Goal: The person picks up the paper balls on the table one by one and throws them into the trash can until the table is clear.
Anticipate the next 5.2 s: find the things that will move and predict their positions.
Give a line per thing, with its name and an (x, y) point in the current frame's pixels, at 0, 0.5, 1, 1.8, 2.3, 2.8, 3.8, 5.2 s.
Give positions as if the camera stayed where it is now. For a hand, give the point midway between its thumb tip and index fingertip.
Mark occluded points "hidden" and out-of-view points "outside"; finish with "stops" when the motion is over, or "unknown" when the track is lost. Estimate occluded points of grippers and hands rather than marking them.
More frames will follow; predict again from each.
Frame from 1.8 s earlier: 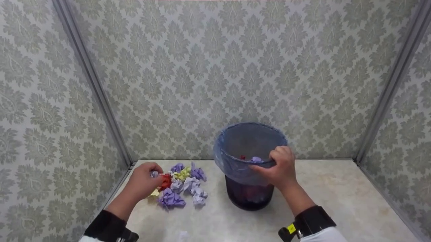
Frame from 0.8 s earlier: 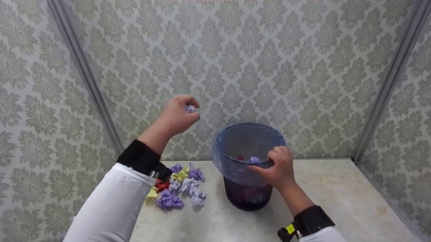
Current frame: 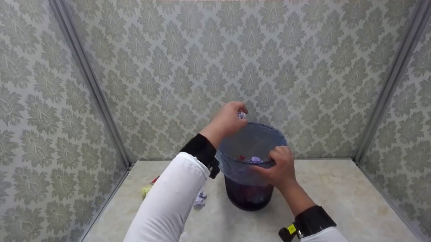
small pale lavender paper ball: (242, 115) (250, 128) hidden hidden hidden hidden hidden hidden
large purple paper ball: (172, 200) (172, 200) (172, 200) (172, 200) (172, 200) (178, 204) (178, 207) (176, 210)
left hand: (243, 117) (248, 130) (250, 122) (201, 151) (177, 176) (173, 188) (174, 204) (172, 206)

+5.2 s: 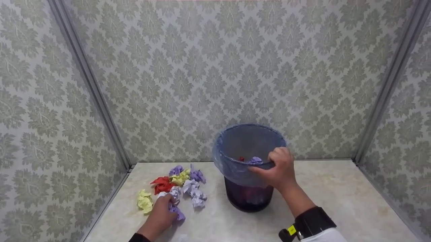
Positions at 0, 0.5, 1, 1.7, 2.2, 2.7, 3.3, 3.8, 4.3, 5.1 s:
large purple paper ball: (176, 212) (176, 188) (178, 153) (198, 120) (228, 118) (245, 126) (243, 160) stops
left hand: (173, 208) (171, 183) (174, 150) (195, 117) (224, 113) (240, 121) (238, 126) (209, 133) unknown

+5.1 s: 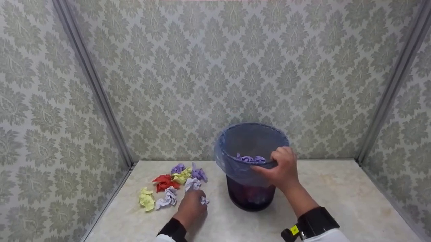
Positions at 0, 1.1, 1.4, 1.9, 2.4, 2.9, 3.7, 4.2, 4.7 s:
pale lavender paper ball: (203, 200) (192, 179) (184, 157) (194, 123) (226, 116) (242, 126) hidden hidden hidden
left hand: (202, 201) (191, 178) (184, 157) (194, 124) (226, 116) (241, 126) (240, 131) (194, 149) (173, 187)

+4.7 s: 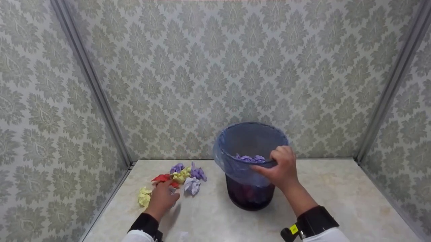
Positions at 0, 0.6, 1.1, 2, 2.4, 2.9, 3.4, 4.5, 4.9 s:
pale lavender paper ball: (172, 191) (172, 196) (171, 199) (173, 169) (191, 141) (217, 119) (236, 110) (268, 156) hidden
left hand: (172, 186) (170, 194) (170, 197) (173, 167) (192, 139) (217, 117) (238, 109) (218, 131) (174, 156)

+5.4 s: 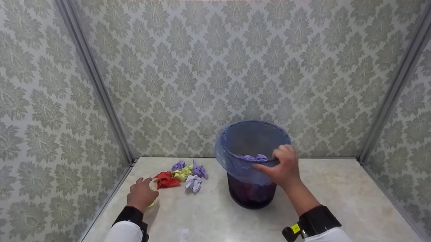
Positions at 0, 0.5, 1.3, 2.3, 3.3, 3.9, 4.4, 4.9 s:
yellow paper ball: (152, 203) (152, 198) (158, 188) (188, 128) (244, 125) (249, 157) hidden hidden
left hand: (151, 184) (150, 198) (158, 185) (191, 131) (246, 127) (248, 133) (215, 133) (197, 167)

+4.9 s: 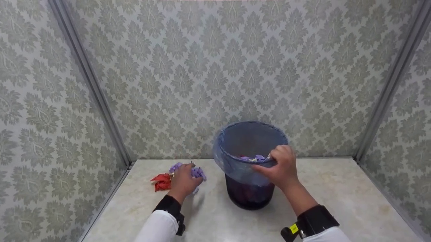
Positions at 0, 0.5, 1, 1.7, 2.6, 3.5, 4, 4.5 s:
pale lavender paper ball: (195, 190) (195, 189) (197, 197) (187, 167) (242, 129) (257, 158) stops
left hand: (195, 169) (193, 188) (195, 196) (189, 165) (243, 129) (251, 139) stops

